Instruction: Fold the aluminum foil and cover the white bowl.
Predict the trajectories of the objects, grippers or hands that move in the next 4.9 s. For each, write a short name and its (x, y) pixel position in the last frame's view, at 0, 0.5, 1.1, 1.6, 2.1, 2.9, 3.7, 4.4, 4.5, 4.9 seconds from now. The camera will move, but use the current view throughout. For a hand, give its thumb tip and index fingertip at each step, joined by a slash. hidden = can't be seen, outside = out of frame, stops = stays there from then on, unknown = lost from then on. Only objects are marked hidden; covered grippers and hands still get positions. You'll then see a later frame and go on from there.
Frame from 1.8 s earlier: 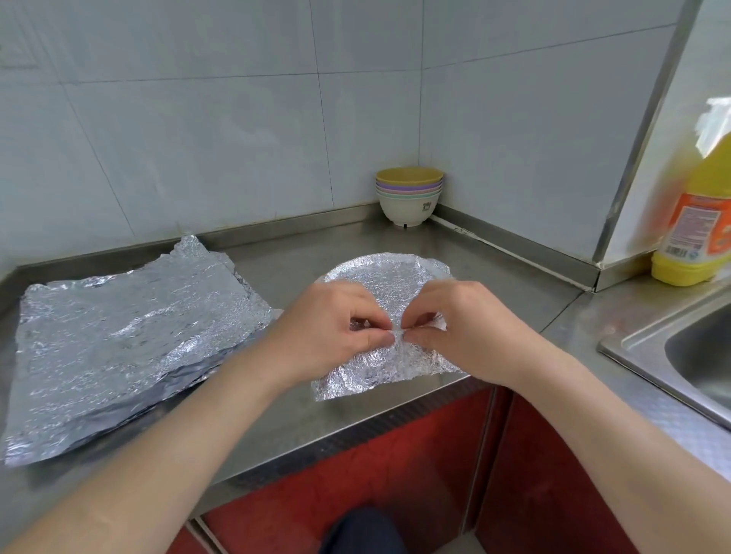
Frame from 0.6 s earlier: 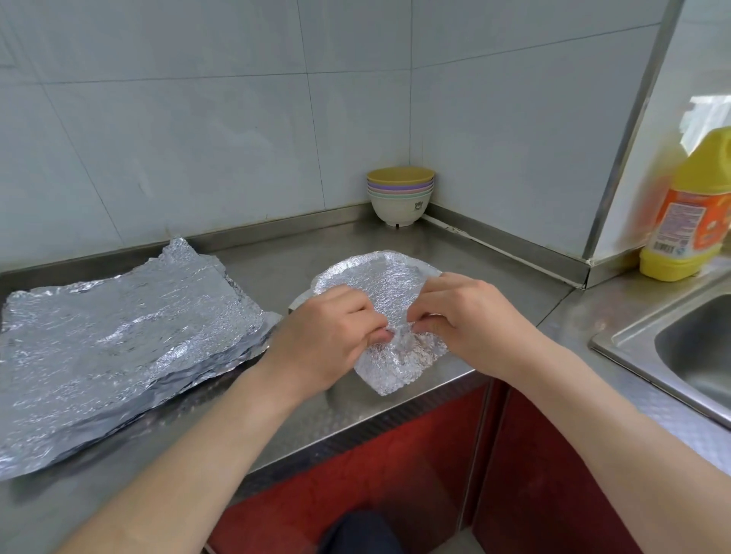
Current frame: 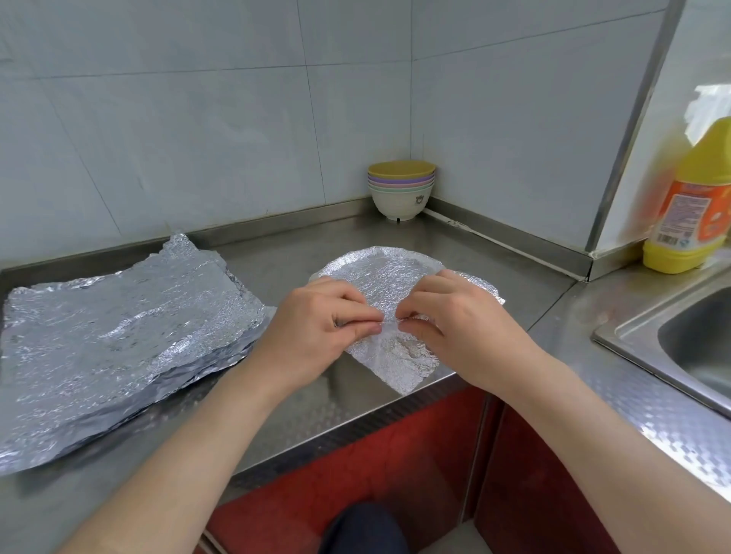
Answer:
aluminum foil sheet: (391, 300) (389, 289) (391, 286) (404, 287) (398, 279) (397, 307) (388, 273) (370, 266) (367, 265) (361, 266)
white bowl: hidden hidden (394, 345) (406, 346) (416, 344) hidden hidden hidden hidden hidden
left hand: (381, 326)/(386, 316) (410, 326)/(404, 319) (406, 327)/(402, 320) (413, 321)/(405, 316) (423, 320)/(408, 323) (352, 266)/(356, 280) (455, 307)/(441, 315) (437, 297)/(420, 313) (439, 296)/(420, 315) (421, 312)/(416, 314)
right hand: (399, 323)/(399, 323) (430, 314)/(423, 311) (403, 330)/(407, 319) (442, 315)/(441, 310) (434, 324)/(431, 323) (461, 279)/(443, 277) (459, 311)/(448, 277) (448, 295)/(441, 309) (447, 296)/(439, 313) (426, 277)/(429, 288)

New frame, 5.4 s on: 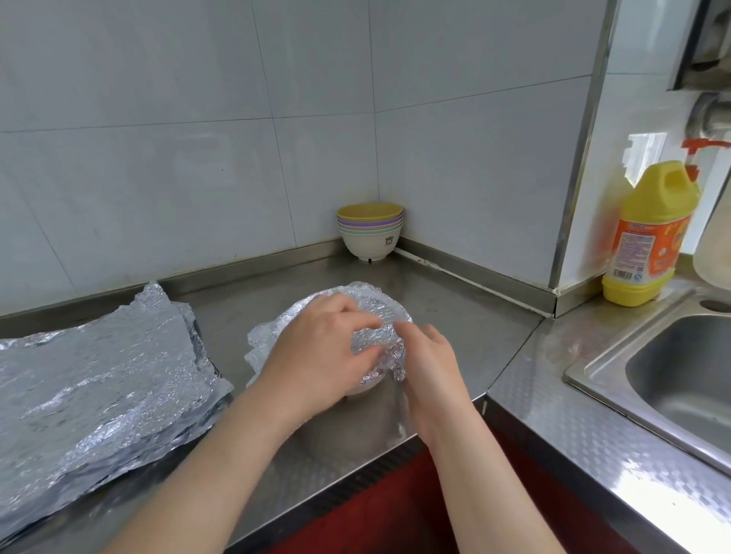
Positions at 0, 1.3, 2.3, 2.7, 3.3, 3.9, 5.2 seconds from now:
aluminum foil sheet: (363, 314) (348, 360) (338, 368) (341, 365) (344, 370) (341, 365) (325, 330)
left hand: (386, 341)/(387, 314) (314, 317)/(319, 299) (326, 302)/(325, 311) (339, 301)/(345, 305) (354, 298)/(362, 296) (350, 304)/(362, 284) (401, 370)/(393, 360)
right hand: (391, 315)/(396, 316) (411, 332)/(407, 313) (391, 316)/(365, 310) (387, 326)/(362, 321) (372, 309)/(362, 319) (383, 307)/(374, 316) (403, 326)/(382, 299)

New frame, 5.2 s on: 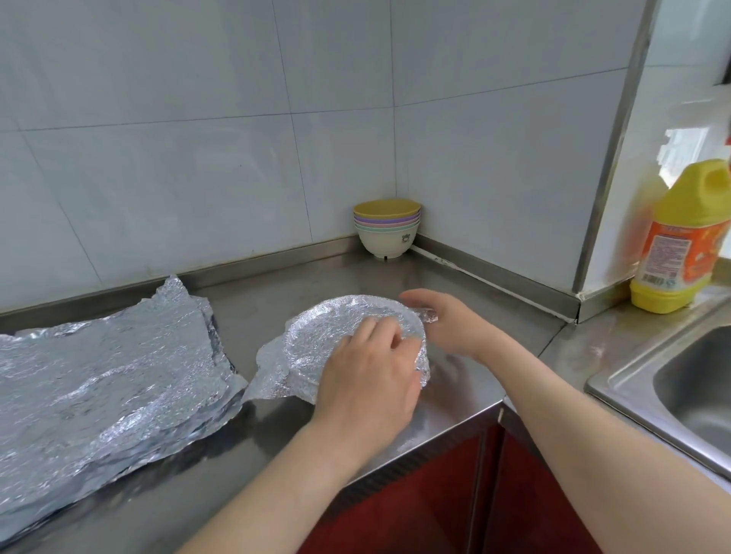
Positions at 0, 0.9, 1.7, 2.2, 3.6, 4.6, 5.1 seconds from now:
aluminum foil sheet: (339, 331) (341, 312) (365, 326) (377, 329) (391, 344) (363, 316) (356, 319)
white bowl: hidden hidden (351, 372) (367, 382) (381, 371) (372, 348) (368, 347)
left hand: (414, 376)/(406, 365) (368, 355)/(388, 337) (343, 307)/(336, 299) (351, 312)/(339, 310) (379, 360)/(380, 358) (428, 347)/(427, 346) (424, 340)/(428, 335)
right hand: (417, 329)/(397, 301) (419, 334)/(412, 339) (411, 309)/(389, 320) (417, 319)/(400, 318) (431, 337)/(457, 304) (434, 327)/(413, 342) (433, 332)/(434, 336)

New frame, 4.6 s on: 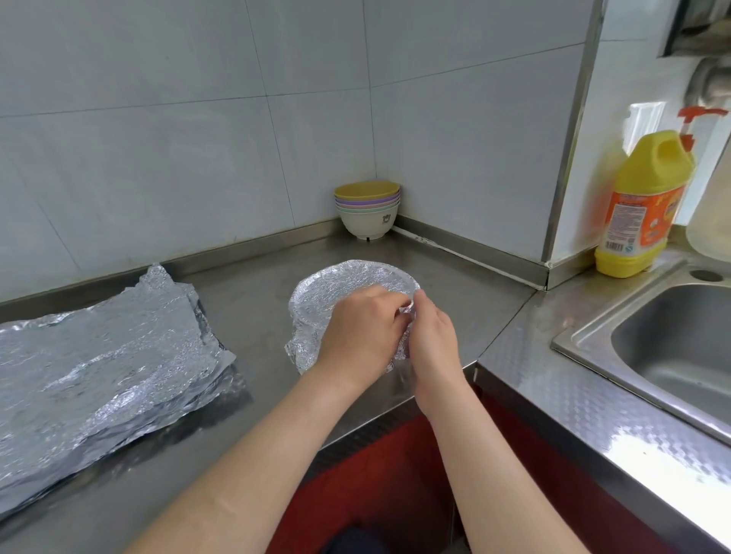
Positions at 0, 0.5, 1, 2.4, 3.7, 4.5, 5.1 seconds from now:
aluminum foil sheet: (345, 288) (338, 290) (352, 317) (346, 334) (319, 304) (338, 315) (344, 321)
white bowl: (354, 318) (351, 317) (353, 324) (343, 338) (326, 332) (338, 340) (346, 346)
left hand: (406, 312)/(406, 313) (402, 306)/(406, 303) (329, 270)/(337, 261) (315, 274)/(313, 286) (387, 320)/(377, 335) (297, 285)/(298, 274) (273, 300)/(286, 303)
right hand: (412, 295)/(393, 310) (411, 300)/(412, 302) (408, 285)/(407, 293) (365, 276)/(374, 289) (390, 328)/(364, 313) (388, 295)/(375, 303) (402, 290)/(404, 293)

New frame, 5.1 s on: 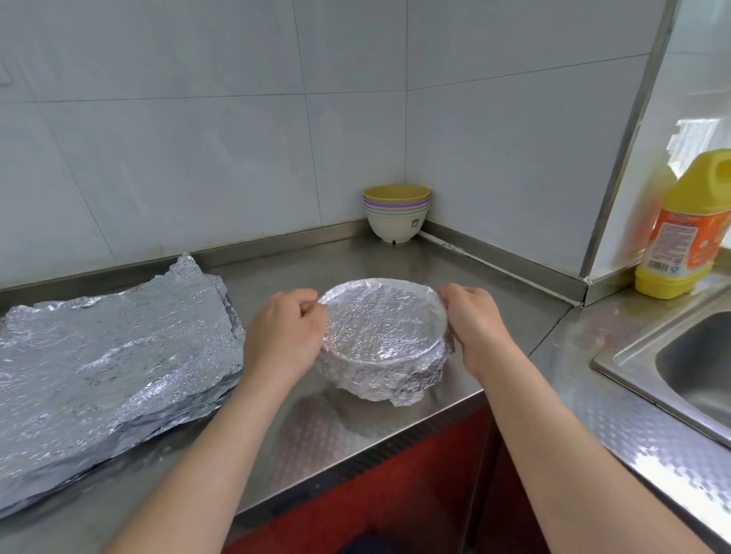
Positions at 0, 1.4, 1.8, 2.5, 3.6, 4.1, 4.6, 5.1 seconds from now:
aluminum foil sheet: (382, 327) (380, 310) (381, 326) (405, 331) (423, 294) (416, 294) (405, 294) (414, 292)
white bowl: (382, 352) (381, 340) (379, 352) (402, 375) (419, 334) (414, 335) (401, 337) (411, 333)
left hand: (312, 301)/(323, 304) (409, 351)/(417, 326) (328, 310)/(327, 292) (368, 344)/(353, 311) (376, 271)/(386, 266) (346, 299)/(344, 293) (369, 267)/(377, 272) (376, 261)/(378, 264)
right hand: (441, 299)/(444, 302) (449, 364)/(440, 324) (437, 314)/(420, 315) (500, 323)/(488, 317) (485, 286)/(474, 275) (462, 272)/(452, 257) (458, 283)/(442, 261) (454, 272)/(443, 271)

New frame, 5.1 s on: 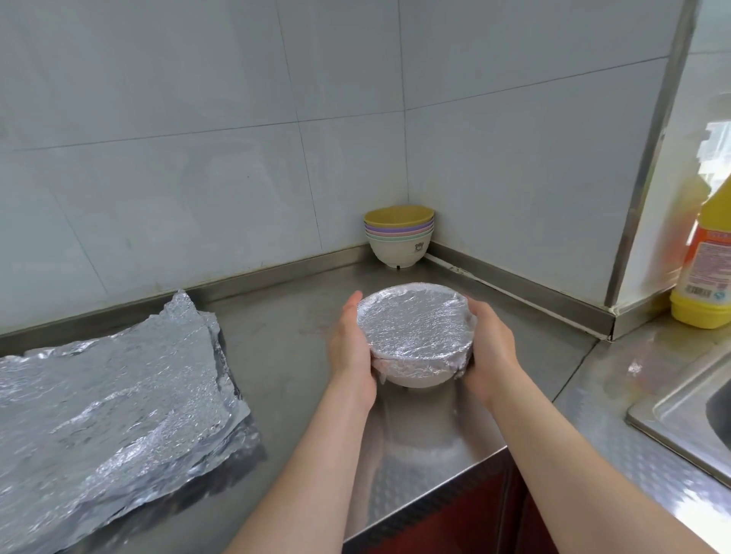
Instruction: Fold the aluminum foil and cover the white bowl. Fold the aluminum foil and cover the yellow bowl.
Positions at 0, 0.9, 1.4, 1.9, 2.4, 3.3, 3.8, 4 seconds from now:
aluminum foil sheet: (416, 326) (439, 318) (439, 318) (439, 318) (433, 314) (434, 275) stops
white bowl: (417, 368) (445, 351) (445, 351) (445, 351) (434, 350) (436, 300) stops
yellow bowl: (400, 217) (400, 217) (399, 209) (364, 244) (296, 312) (303, 320) (301, 321) (312, 313)
left hand: (368, 297)/(372, 299) (397, 228)/(396, 220) (395, 211)/(391, 217) (368, 231)/(357, 242) (338, 306)/(346, 300) (392, 309)/(400, 262) (217, 412)/(216, 376) (203, 437)/(187, 393)
right hand: (456, 306)/(445, 304) (417, 233)/(418, 218) (413, 237)/(417, 209) (441, 264)/(444, 275) (485, 301)/(502, 334) (484, 275)/(497, 257) (305, 333)/(306, 334) (321, 322)/(324, 323)

